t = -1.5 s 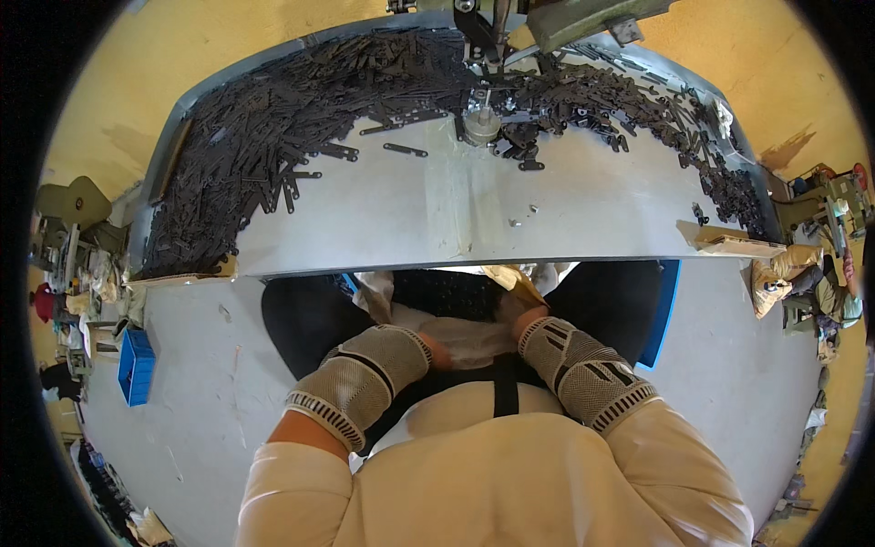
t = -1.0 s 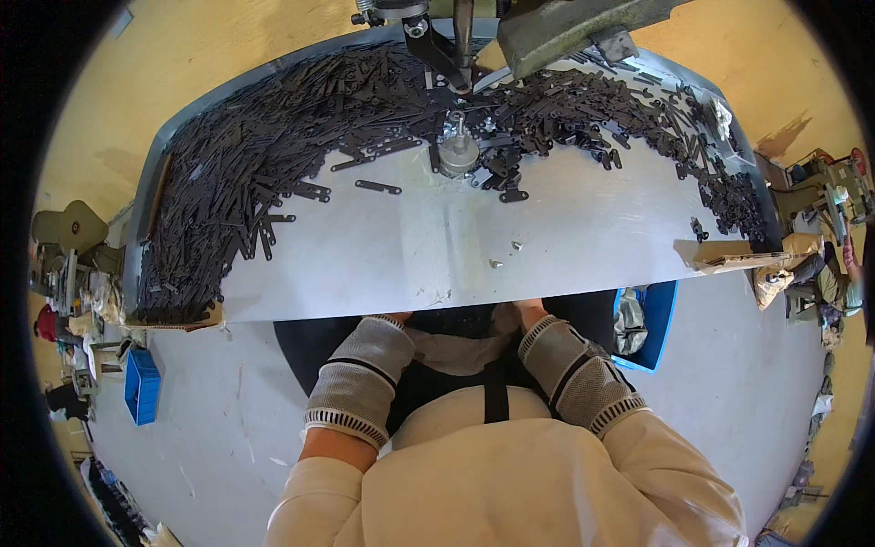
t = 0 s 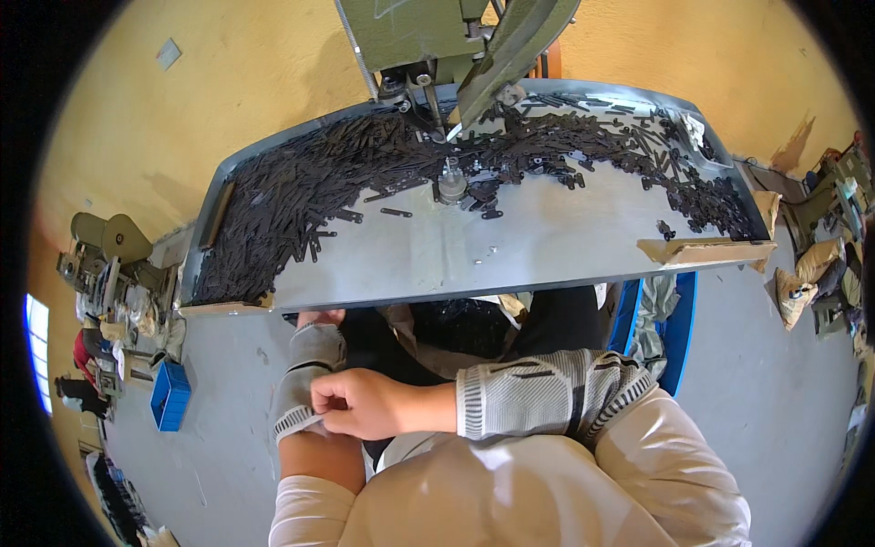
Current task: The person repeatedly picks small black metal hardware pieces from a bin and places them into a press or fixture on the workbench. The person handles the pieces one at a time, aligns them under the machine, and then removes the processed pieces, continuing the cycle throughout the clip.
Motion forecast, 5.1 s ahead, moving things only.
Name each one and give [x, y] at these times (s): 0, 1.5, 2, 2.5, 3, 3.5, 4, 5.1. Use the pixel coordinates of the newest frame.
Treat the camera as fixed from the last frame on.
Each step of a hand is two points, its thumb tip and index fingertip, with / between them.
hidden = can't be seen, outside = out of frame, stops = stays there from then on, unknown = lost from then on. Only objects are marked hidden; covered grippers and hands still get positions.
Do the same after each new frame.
bunch of small black metal brackets: hidden hidden hidden hidden [565, 178] [553, 170] [546, 171] [531, 179]
left hand: [314, 285]/[327, 280] [361, 210]/[360, 211] [382, 158]/[382, 155] [389, 167]/[387, 159] [440, 229]/[446, 213] [495, 215]/[502, 202] [532, 174]/[531, 169] [433, 174]/[431, 168]
right hand: [323, 422]/[330, 418] [502, 239]/[484, 206] [531, 161]/[508, 145] [517, 165]/[502, 141] [553, 106]/[541, 110] [543, 98]/[543, 113] [545, 117]/[535, 115] [509, 143]/[513, 157]

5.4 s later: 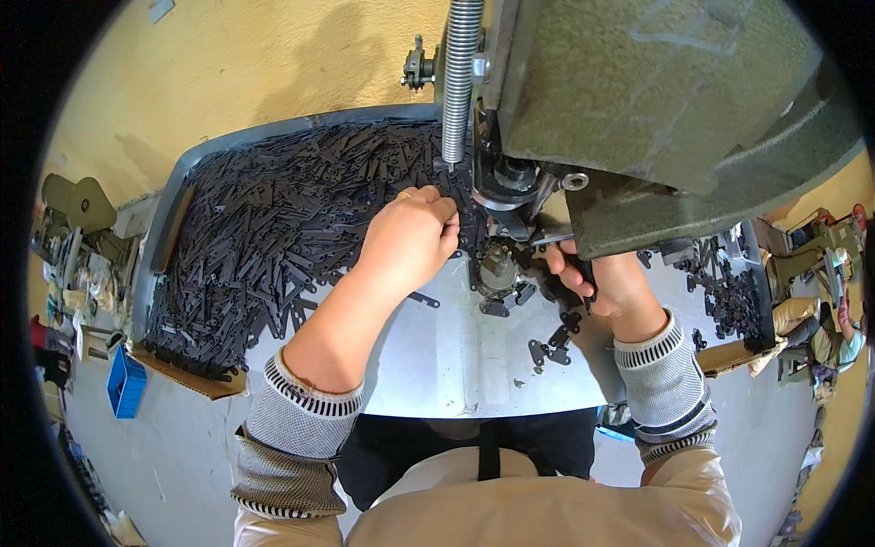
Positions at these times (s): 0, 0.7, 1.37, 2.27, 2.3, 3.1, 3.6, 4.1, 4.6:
bunch of small black metal brackets: [582, 272] [572, 281] [565, 284] [554, 275] [550, 276] [568, 267] [540, 263] [567, 279] [573, 272]
flat black metal strip with holes: [471, 231] [481, 251] [487, 249] [483, 262] [482, 262] [458, 230] [451, 232] hidden hidden
left hand: [448, 231]/[445, 226] [468, 252]/[471, 263] [483, 253]/[481, 265] [468, 261]/[463, 265] [467, 260]/[462, 263] [444, 221]/[447, 227] [424, 227]/[433, 217] [398, 284]/[395, 273] [395, 312]/[399, 300]
right hand: [568, 224]/[559, 247] [548, 248]/[544, 260] [539, 253]/[536, 261] [540, 288]/[541, 268] [537, 292]/[538, 271] [544, 268]/[544, 245] [516, 269]/[518, 262] [553, 242]/[539, 260] [555, 240]/[550, 243]

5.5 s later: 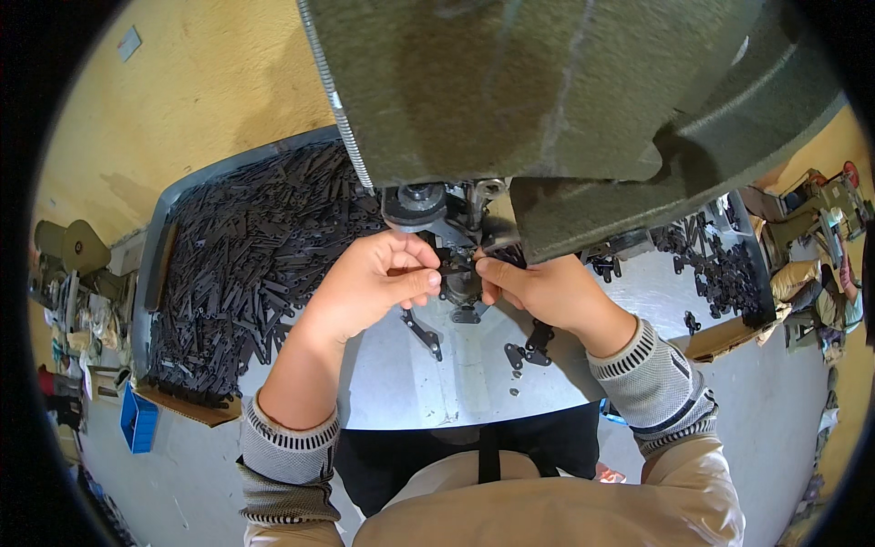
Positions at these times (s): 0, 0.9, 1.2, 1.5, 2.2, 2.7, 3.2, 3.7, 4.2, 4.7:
bunch of small black metal brackets: [509, 260] [543, 261] [497, 301] [530, 258] [517, 253] [549, 269] [543, 273] [551, 276] [543, 266] [514, 284]
flat black metal strip with holes: [437, 272] [439, 259] [407, 237] [409, 240] [417, 241] hidden hidden hidden hidden hidden
flat black metal strip with holes: hidden hidden hidden hidden hidden [360, 281] [376, 272] [442, 257] [436, 273] [450, 270]
left hand: [436, 277]/[432, 271] [422, 254]/[421, 261] [375, 222]/[383, 222] [376, 224]/[385, 221] [390, 235]/[396, 226] [354, 262]/[354, 250] [356, 271]/[352, 263] [430, 268]/[421, 256] [456, 278]/[449, 272] [433, 266]/[432, 266]
right hand: [480, 259]/[490, 292] [518, 268]/[512, 247] [488, 311]/[482, 298] [502, 255]/[510, 227] [494, 260]/[501, 261] [531, 232]/[524, 238] [522, 244]/[516, 248] [529, 249]/[532, 254] [509, 263]/[507, 254] [502, 293]/[495, 277]

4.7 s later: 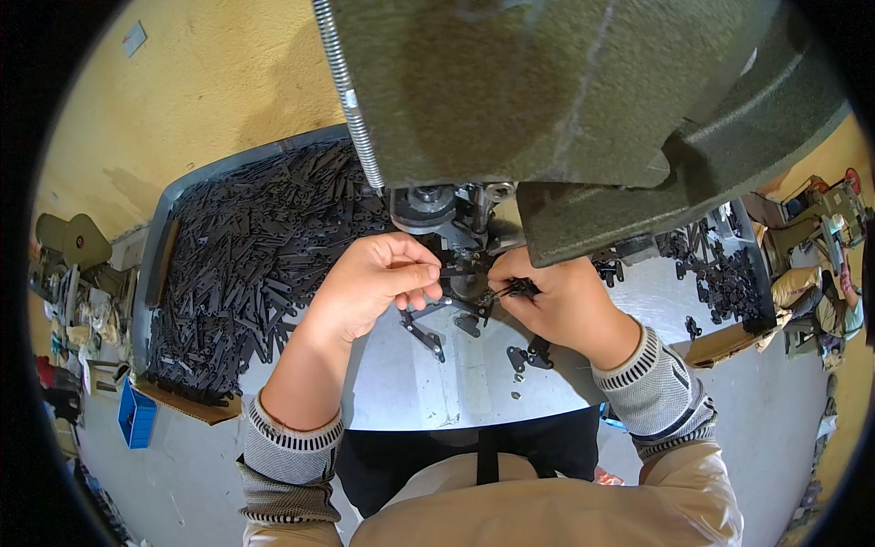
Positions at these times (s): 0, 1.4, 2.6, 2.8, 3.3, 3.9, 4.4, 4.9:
bunch of small black metal brackets: [517, 287] [514, 333] [522, 264] [545, 274] [544, 272] [543, 274] [540, 268] [519, 261]
flat black metal strip with holes: [454, 272] [432, 245] [423, 251] hidden hidden hidden hidden hidden
flat black metal strip with holes: hidden hidden hidden hidden [373, 278] [376, 282] [456, 258] [461, 262]
left hand: [437, 268]/[436, 268] [411, 236]/[413, 243] [393, 245]/[401, 242] [372, 245]/[372, 239] [350, 282]/[350, 271] [353, 282]/[356, 269] [445, 253]/[434, 253] [448, 257]/[441, 261]
right hand: [505, 296]/[499, 280] [500, 361]/[505, 344] [504, 269]/[509, 262] [526, 256]/[530, 254] [523, 252]/[529, 257] [528, 244]/[523, 254] [506, 268]/[515, 292] [491, 267]/[511, 291]

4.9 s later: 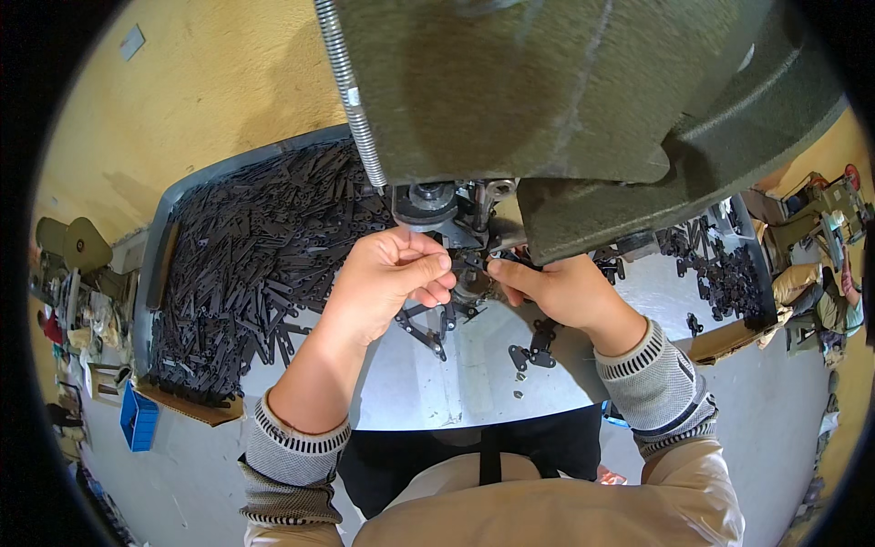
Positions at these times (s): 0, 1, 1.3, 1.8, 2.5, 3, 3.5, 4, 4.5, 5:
bunch of small black metal brackets: [520, 260] [564, 285] [528, 333] [522, 259] [557, 262] [579, 265] [562, 307] [545, 310] [554, 306] [546, 271]
flat black metal strip with holes: [462, 261] [454, 267] [452, 259] [405, 240] [420, 242] hidden hidden hidden hidden hidden
left hand: [448, 257]/[442, 261] [435, 268]/[434, 269] [434, 259]/[431, 263] [369, 226]/[376, 224] [391, 240]/[396, 231] [422, 273]/[407, 266] [537, 393]/[534, 366] [530, 356]/[532, 345] [351, 290]/[349, 271] [360, 297]/[352, 288]
right hand: [492, 266]/[512, 289] [541, 321]/[544, 302] [522, 358]/[528, 336] [487, 272]/[503, 245] [506, 256]/[512, 229] [598, 189]/[582, 193] [582, 240]/[566, 241] [565, 262]/[541, 270] [544, 296]/[527, 271] [528, 243]/[523, 259]

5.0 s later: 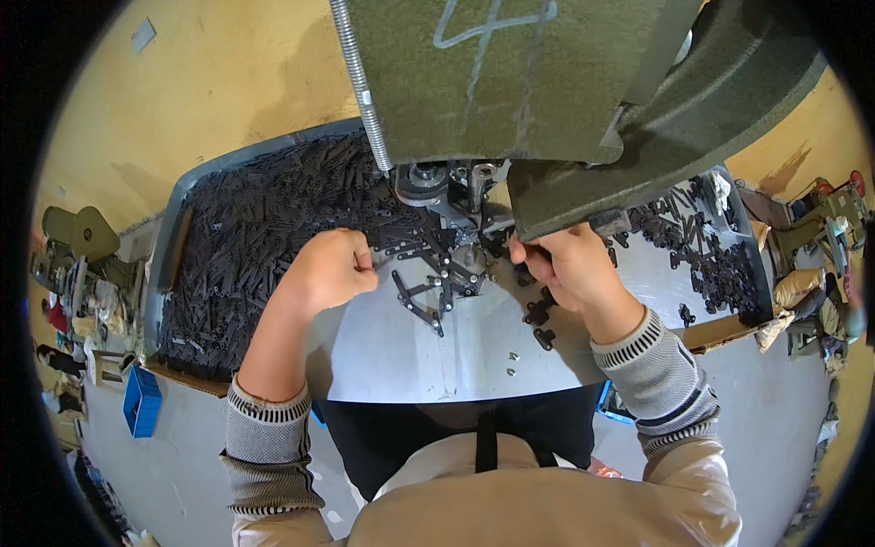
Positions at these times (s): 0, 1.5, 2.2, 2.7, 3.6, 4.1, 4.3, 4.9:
bunch of small black metal brackets: [539, 256] [550, 254] [537, 268] [513, 257] [565, 342] [500, 273] [495, 275] [559, 269]
flat black metal strip with holes: [381, 261] [473, 239] [453, 253] [459, 257] [452, 254] [405, 234] [408, 235] [393, 229]
left hand: [366, 279]/[359, 270] [457, 251]/[467, 240] [444, 251]/[443, 253] [448, 254]/[449, 254] [433, 251]/[434, 251] [385, 225]/[388, 216] [388, 225]/[389, 215] [401, 238]/[399, 233]
right hand: [522, 229]/[518, 244] [538, 234]/[530, 231] [511, 256]/[510, 271] [490, 254]/[502, 276] [551, 342]/[563, 330] [493, 260]/[488, 248] [492, 262]/[485, 253] [542, 253]/[531, 260]

